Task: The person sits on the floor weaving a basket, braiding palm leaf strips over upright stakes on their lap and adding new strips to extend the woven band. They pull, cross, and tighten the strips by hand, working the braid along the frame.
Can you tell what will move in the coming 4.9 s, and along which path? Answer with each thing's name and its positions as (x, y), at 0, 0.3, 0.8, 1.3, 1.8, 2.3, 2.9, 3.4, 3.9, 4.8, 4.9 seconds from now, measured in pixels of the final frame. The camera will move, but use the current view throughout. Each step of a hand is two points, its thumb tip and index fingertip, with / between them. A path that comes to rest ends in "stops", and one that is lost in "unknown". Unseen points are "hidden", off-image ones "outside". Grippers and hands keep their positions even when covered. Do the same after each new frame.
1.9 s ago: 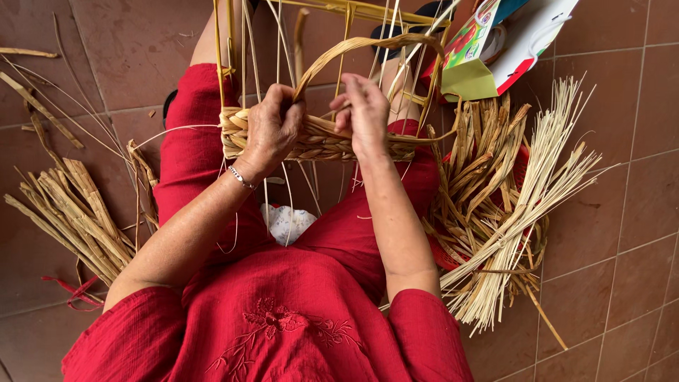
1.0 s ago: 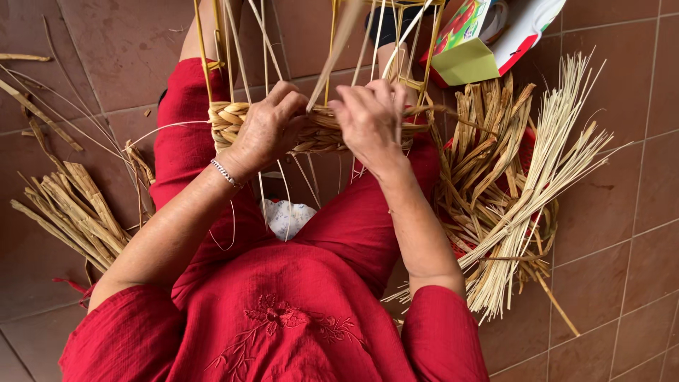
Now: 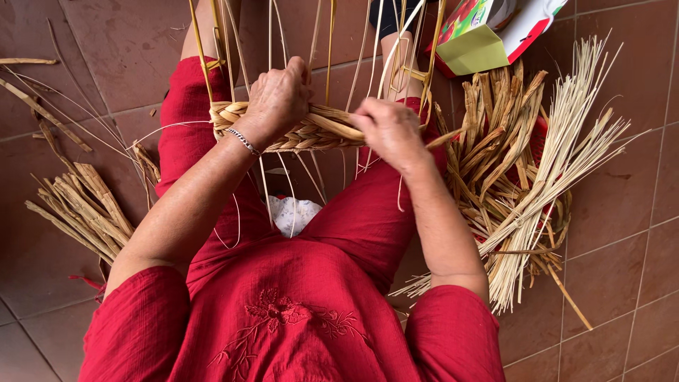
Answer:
partly woven basket on yellow wire frame: (318, 104) (322, 106) (318, 107) (318, 102) (317, 102) (319, 105) (319, 102) (317, 102) (316, 89) (312, 82) (310, 79)
left hand: (311, 85)/(300, 75) (303, 94)/(304, 64) (304, 99)/(319, 89) (311, 85)/(303, 73) (319, 93)/(322, 95) (209, 77)/(199, 70) (214, 79)/(231, 92) (208, 71)/(218, 87) (201, 40)/(193, 23) (334, 76)/(329, 70) (332, 73)/(325, 67)
right hand: (353, 116)/(362, 119) (442, 117)/(463, 129) (382, 137)/(388, 135) (390, 62)/(393, 56) (334, 47)/(335, 33) (384, 105)/(380, 112) (433, 105)/(424, 116) (523, 140)/(509, 138) (405, 132)/(410, 133) (357, 90)/(366, 83) (352, 102)/(358, 95)

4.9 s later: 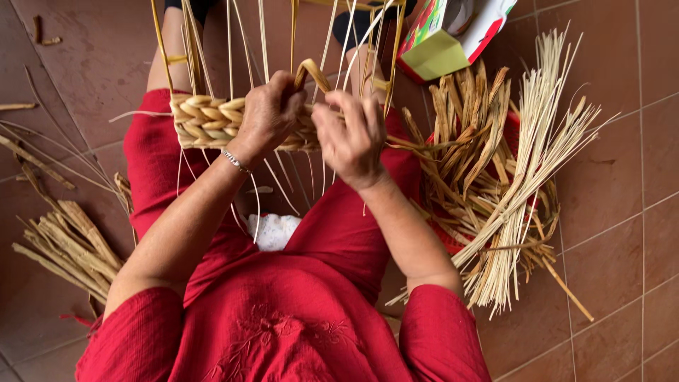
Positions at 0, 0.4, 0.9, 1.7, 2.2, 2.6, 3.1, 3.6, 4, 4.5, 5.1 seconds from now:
partly woven basket on yellow wire frame: (281, 99) (283, 102) (283, 101) (280, 107) (276, 112) (267, 123) (265, 118) (271, 111) (277, 111) stops
dried palm leaf strip: hidden hidden hidden hidden hidden hidden (470, 132) (486, 94) (164, 172) (380, 120) (380, 116)
left hand: (301, 91)/(294, 87) (305, 91)/(300, 80) (306, 90)/(294, 81) (300, 119)/(295, 110) (294, 100)/(289, 69) (272, 113)/(261, 78) (259, 124)/(259, 108) (276, 105)/(278, 85) (296, 127)/(293, 122) (297, 132)/(294, 128) (315, 106)/(320, 101)
right hand: (318, 115)/(322, 108) (379, 40)/(382, 33) (323, 85)/(320, 79) (320, 114)/(334, 114) (435, 130)/(442, 135) (485, 152)/(492, 148) (459, 133)/(461, 139) (494, 41)/(482, 36) (324, 109)/(331, 113) (315, 110)/(319, 115) (351, 134)/(354, 131)

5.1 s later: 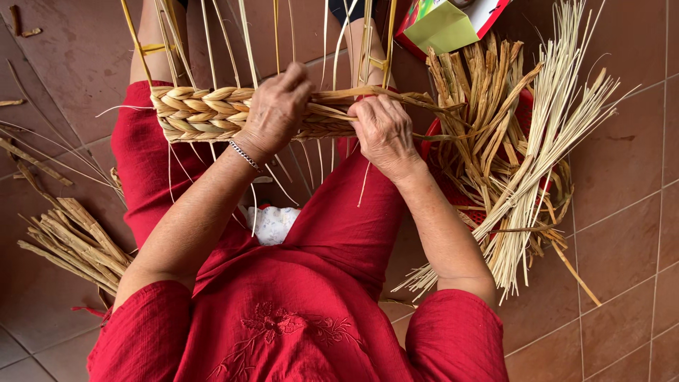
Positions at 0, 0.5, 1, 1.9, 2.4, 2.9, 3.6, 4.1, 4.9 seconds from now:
left hand: (311, 87)/(316, 81) (313, 84)/(305, 90) (297, 74)/(289, 65) (318, 91)/(313, 85) (309, 121)/(305, 115) (309, 76)/(306, 65) (289, 90)/(293, 73) (319, 103)/(325, 95) (320, 61)/(321, 79)
right hand: (350, 116)/(353, 112) (379, 47)/(382, 48) (330, 49)/(334, 40) (450, 57)/(474, 42) (321, 93)/(340, 90) (357, 103)/(375, 109) (358, 120)/(371, 118) (410, 151)/(417, 138) (365, 102)/(358, 94)

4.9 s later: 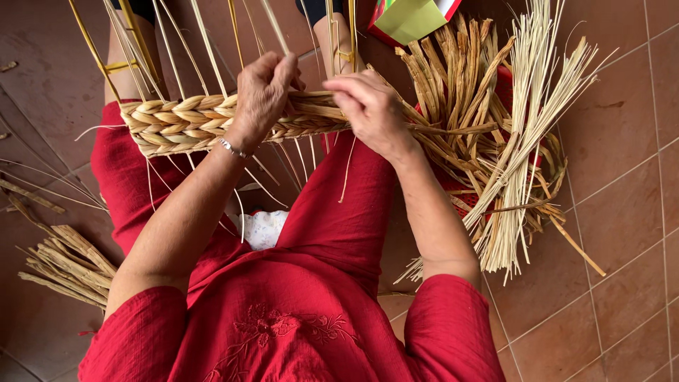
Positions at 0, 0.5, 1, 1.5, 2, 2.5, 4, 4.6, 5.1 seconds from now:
left hand: (291, 60)/(295, 78) (291, 110)/(305, 76) (311, 102)/(308, 93) (304, 102)/(302, 91) (300, 116)/(294, 112) (300, 78)/(288, 56) (326, 82)/(321, 53) (317, 75)/(311, 70) (310, 89)/(307, 93)
right hand: (340, 95)/(331, 88) (352, 123)/(357, 112) (352, 38)/(348, 41) (350, 107)/(352, 81) (311, 88)/(324, 78) (350, 103)/(364, 108) (388, 84)/(395, 72) (341, 105)/(361, 106) (364, 133)/(376, 128)

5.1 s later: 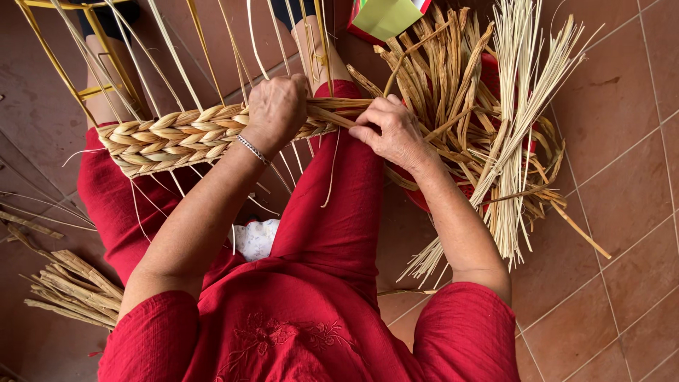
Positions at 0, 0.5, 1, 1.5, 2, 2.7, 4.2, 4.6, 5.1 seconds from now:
left hand: (295, 92)/(292, 97) (318, 108)/(322, 100) (308, 82)/(307, 80) (262, 56)/(279, 68) (308, 86)/(301, 85) (297, 93)/(304, 75) (305, 88)/(289, 55) (310, 84)/(283, 85) (310, 82)/(306, 79)
right hand: (351, 132)/(363, 125) (346, 62)/(352, 69) (369, 84)/(376, 80) (392, 91)/(401, 84) (326, 102)/(346, 97) (354, 111)/(362, 112) (351, 101)/(359, 94) (361, 121)/(369, 114) (370, 40)/(369, 45)

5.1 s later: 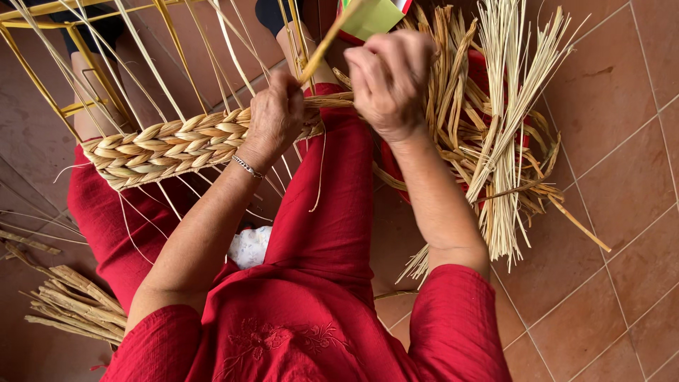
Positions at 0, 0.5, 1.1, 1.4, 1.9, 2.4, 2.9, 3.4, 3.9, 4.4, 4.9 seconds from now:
left hand: (297, 87)/(293, 84) (301, 86)/(288, 75) (303, 98)/(308, 103) (235, 135)/(243, 125) (205, 175)/(209, 166) (311, 81)/(315, 83) (331, 96)/(322, 94) (310, 85)/(310, 84) (285, 93)/(296, 94) (288, 148)/(312, 124) (306, 61)/(294, 58)
right hand: (351, 42)/(350, 47) (328, 76)/(335, 56) (309, 65)/(315, 56) (332, 61)/(337, 58) (412, 19)/(395, 22) (337, 97)/(340, 73) (345, 81)/(349, 85) (322, 89)/(319, 83) (322, 83)/(322, 85) (311, 72)/(325, 56) (320, 53)/(302, 52)

